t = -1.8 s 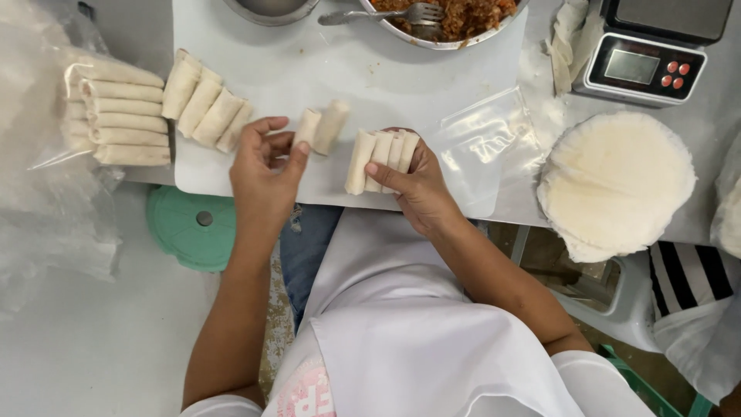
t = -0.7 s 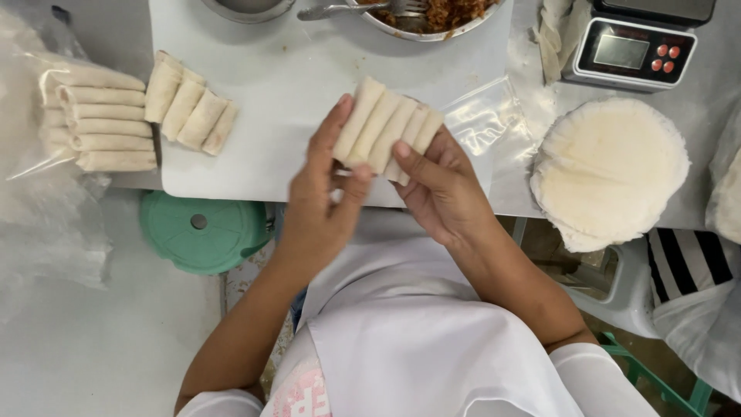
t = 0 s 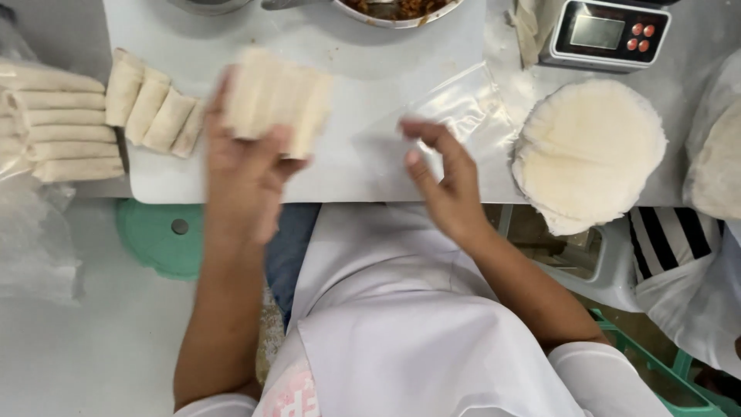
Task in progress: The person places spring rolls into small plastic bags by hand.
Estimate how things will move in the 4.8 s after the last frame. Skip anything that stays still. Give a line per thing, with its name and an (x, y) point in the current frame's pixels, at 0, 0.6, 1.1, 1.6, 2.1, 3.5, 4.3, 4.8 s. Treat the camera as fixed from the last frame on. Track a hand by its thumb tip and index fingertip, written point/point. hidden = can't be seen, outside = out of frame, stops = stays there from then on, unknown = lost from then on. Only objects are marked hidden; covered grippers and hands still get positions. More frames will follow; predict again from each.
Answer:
bunch of spring rolls: (278, 102) (205, 170) (350, 225) (374, 212) (343, 201) (290, 139) (345, 190) (386, 235)
clear plastic bag: (457, 116) (485, 105) (443, 130) (428, 138) (404, 138) (277, 130) (310, 222) (338, 260)
single spring roll: (241, 90) (163, 165) (324, 212) (352, 197) (324, 191) (257, 138) hidden hidden
left hand: (290, 130)/(233, 74) (228, 192)/(146, 151) (347, 248)/(314, 199) (370, 234)/(355, 183) (350, 222)/(314, 176) (308, 160)/(242, 125) (348, 228)/(311, 147) (373, 255)/(396, 199)
right hand: (414, 156)/(408, 128) (461, 170)/(446, 183) (421, 194)/(419, 198) (417, 194)/(414, 196) (381, 198)/(377, 203) (310, 216)/(306, 217) (388, 128)/(384, 112) (409, 173)/(358, 187)

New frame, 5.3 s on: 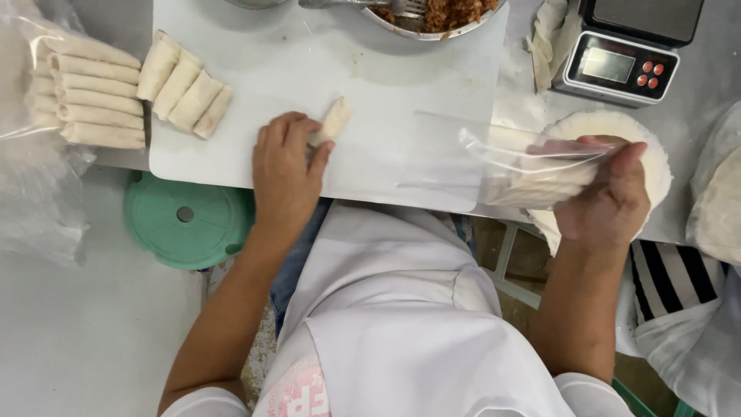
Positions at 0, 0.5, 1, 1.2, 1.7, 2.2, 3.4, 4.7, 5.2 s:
bunch of spring rolls: (546, 180) (537, 170) (501, 188) (478, 194) (426, 205) (404, 173) (402, 167) (446, 153) (426, 120)
clear plastic bag: (509, 162) (500, 152) (457, 178) (435, 190) (383, 210) (373, 170) (373, 165) (420, 155) (415, 146)
single spring roll: (331, 123) (345, 139) (382, 173) (392, 189) (413, 178) (380, 140) (395, 135) (445, 119) (400, 106)
left hand: (325, 143)/(315, 126) (339, 156)/(333, 140) (349, 178)/(367, 155) (349, 195)/(378, 170) (378, 183)/(378, 229) (333, 171)/(350, 158) (316, 147)/(332, 157) (386, 141)/(397, 143) (405, 234)/(416, 200)
right hand: (636, 148)/(584, 142) (625, 139)/(573, 133) (587, 144)/(536, 131) (555, 140)/(504, 119) (472, 140)/(422, 126) (435, 137)/(441, 96) (420, 172)/(438, 122) (439, 193)/(469, 130) (467, 141)/(467, 114)

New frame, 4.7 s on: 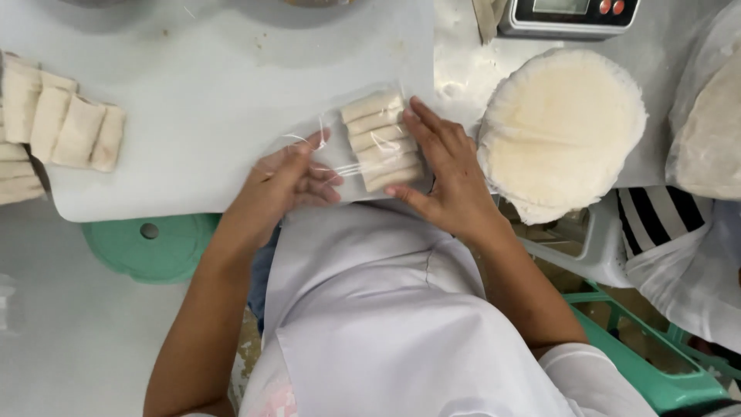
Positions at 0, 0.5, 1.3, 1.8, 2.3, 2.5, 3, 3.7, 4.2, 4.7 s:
bunch of spring rolls: (382, 144) (353, 108) (360, 106) (370, 125) (369, 119) (349, 183) (101, 209) hidden hidden hidden
clear plastic bag: (353, 151) (347, 141) (357, 147) (348, 158) (350, 151) (326, 210) (51, 231) outside hidden hidden
single spring roll: (372, 105) (318, 98) (321, 101) (343, 104) (337, 101) (319, 167) hidden hidden hidden hidden
left hand: (307, 145)/(329, 138) (354, 239)/(363, 197) (384, 176)/(391, 149) (358, 201)/(369, 182) (296, 258)/(295, 242) (307, 266)/(255, 199) (38, 239)/(33, 234) outside unknown
right hand: (382, 190)/(402, 113) (405, 123)/(396, 95) (365, 247)/(365, 254) (403, 114)/(389, 73) (341, 213)/(313, 196) (334, 259)/(311, 250) (371, 182)/(343, 164) (353, 154)/(342, 139) (346, 155)/(336, 139) (341, 151)/(334, 144)

